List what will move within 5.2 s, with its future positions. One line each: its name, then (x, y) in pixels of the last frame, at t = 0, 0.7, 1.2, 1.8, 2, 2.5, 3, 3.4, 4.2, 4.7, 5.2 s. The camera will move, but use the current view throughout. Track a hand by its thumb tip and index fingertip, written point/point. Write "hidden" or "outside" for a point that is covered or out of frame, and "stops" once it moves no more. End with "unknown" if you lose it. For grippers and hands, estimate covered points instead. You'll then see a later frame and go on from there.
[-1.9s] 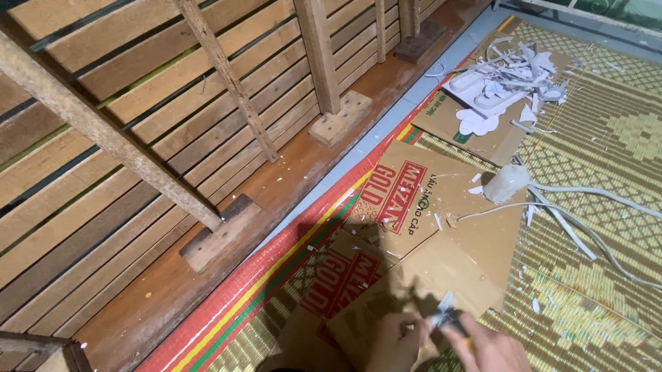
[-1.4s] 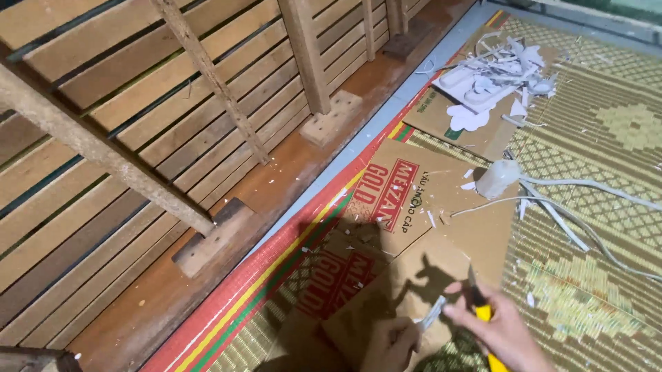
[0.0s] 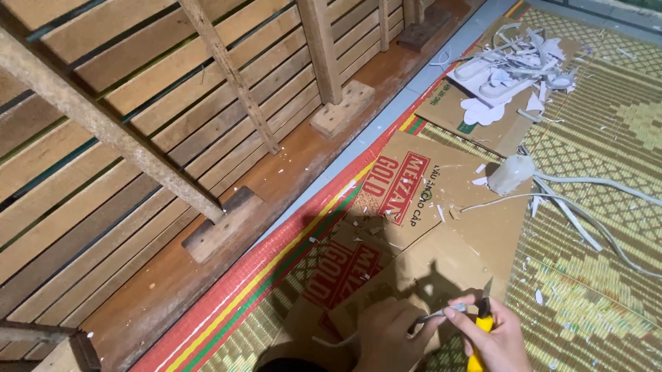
yellow and black utility knife: (483, 324) (471, 354) (499, 331) (478, 341) (471, 352) (467, 355) (467, 361) (470, 361) (469, 361) (466, 363) (463, 356)
short grey cable: (419, 321) (412, 332) (422, 329) (411, 315) (410, 312) (428, 326) (435, 332) (439, 333) (439, 329) (434, 330) (432, 318)
left hand: (435, 316)/(424, 319) (430, 322)/(427, 325) (446, 336)/(447, 324) (418, 323)/(415, 316) (415, 322)/(417, 311) (433, 343)/(428, 345) (434, 341)/(428, 348) (435, 338)/(430, 349) (439, 343)/(432, 340) (436, 346)/(432, 347) (430, 328)/(428, 329)
right hand: (452, 316)/(452, 308) (450, 332)/(459, 344) (471, 325)/(464, 318) (452, 339)/(452, 333) (448, 354)/(457, 348) (463, 363)/(455, 350) (459, 366)/(453, 359) (459, 365)/(456, 359) (460, 365)/(457, 357) (454, 368)/(452, 361) (459, 335)/(441, 337)

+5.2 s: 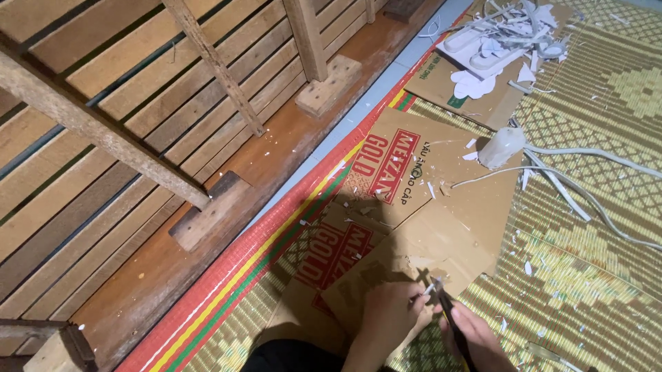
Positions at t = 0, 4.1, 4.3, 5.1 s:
right hand: (452, 306)/(434, 309) (389, 240)/(399, 224) (395, 253)/(391, 229) (461, 325)/(460, 314)

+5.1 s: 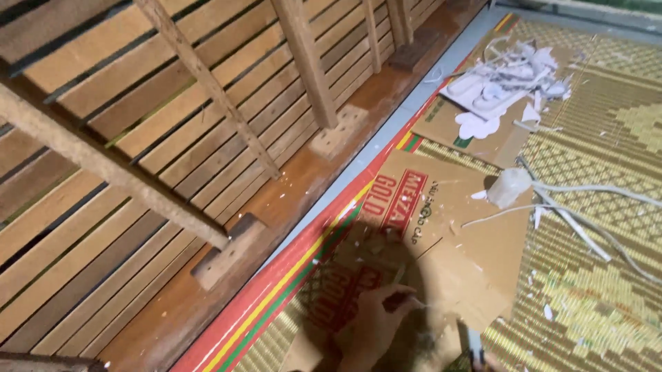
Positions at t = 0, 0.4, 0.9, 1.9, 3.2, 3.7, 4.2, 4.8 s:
yellow and black utility knife: (476, 353) (452, 324) (455, 329) (438, 323) (428, 316) (420, 314) (437, 326) (433, 328)
small white cable bits: (418, 305) (416, 302) (404, 294) stops
left hand: (413, 310)/(412, 298) (410, 313)/(409, 307) (398, 305)/(400, 298) (401, 308)/(405, 307) stops
right hand: (475, 351)/(473, 338) (452, 334)/(445, 304) (445, 323)/(444, 303) (442, 325)/(440, 318) (433, 318)/(429, 314) (422, 311)/(429, 331) (436, 328)/(444, 325) (430, 325)/(436, 324)

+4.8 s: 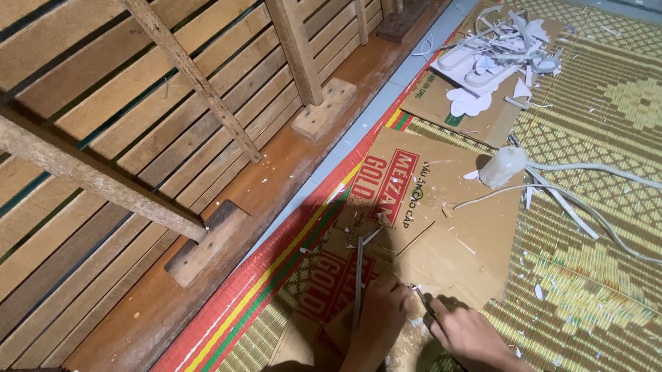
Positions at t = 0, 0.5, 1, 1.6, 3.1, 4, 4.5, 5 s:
yellow and black utility knife: (435, 319) (435, 319) (434, 321) (431, 315) (443, 330) (480, 347) (491, 335) (481, 321)
right hand: (433, 316)/(439, 316) (434, 318)/(437, 313) (431, 317)/(436, 314) (432, 311)/(435, 319) (440, 329)/(461, 345) (479, 345)/(481, 343) (479, 334)/(494, 329) (470, 310)/(475, 309)

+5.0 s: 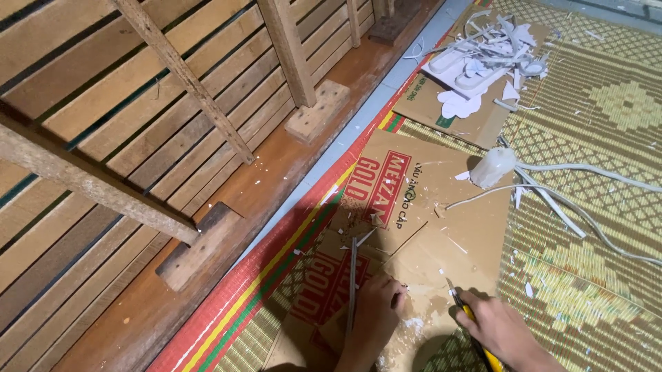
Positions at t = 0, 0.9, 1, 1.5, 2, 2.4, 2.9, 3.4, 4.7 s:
yellow and black utility knife: (472, 318) (469, 314) (470, 311) (438, 323) (436, 327) (437, 327) (431, 324) (442, 330) (427, 330)
left hand: (401, 300)/(402, 296) (402, 301)/(402, 298) (402, 301)/(403, 298) (405, 306)/(410, 303) stops
right hand: (461, 308)/(466, 307) (458, 303)/(464, 305) (459, 306)/(467, 311) (437, 317)/(438, 311) (438, 322)/(440, 324) (433, 320)/(442, 327) (429, 314)/(439, 330) (441, 327)/(454, 338) (429, 328)/(440, 338)

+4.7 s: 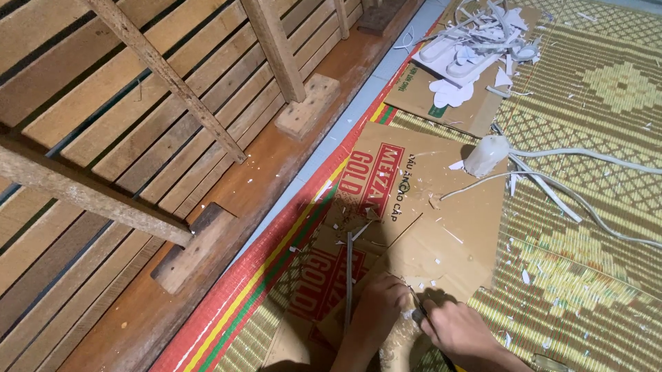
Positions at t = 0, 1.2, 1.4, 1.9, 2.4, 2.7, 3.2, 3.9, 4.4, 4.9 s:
yellow and black utility knife: (425, 319) (445, 316) (437, 321) (443, 327) (491, 313) (528, 306) (531, 289) stops
small white cable bits: (408, 287) hidden hidden hidden (425, 291) (436, 284) (418, 280) (416, 285) (418, 271) (447, 299)
left hand: (402, 301)/(408, 296) (403, 300)/(407, 299) (405, 300)/(411, 294) (401, 293)/(404, 281) (428, 305)/(425, 277) (430, 291)/(425, 289) (416, 288)/(418, 282) (414, 292)/(416, 285) (423, 279)/(422, 277) (447, 296)/(449, 292)
right hand: (427, 318)/(439, 327) (438, 307)/(446, 315) (433, 315)/(442, 321) (441, 326)/(448, 330) (487, 282)/(488, 287) (514, 269)/(521, 270) (444, 282)/(447, 271) (447, 269)/(443, 272) (441, 284)/(436, 280) (446, 276)/(426, 271)

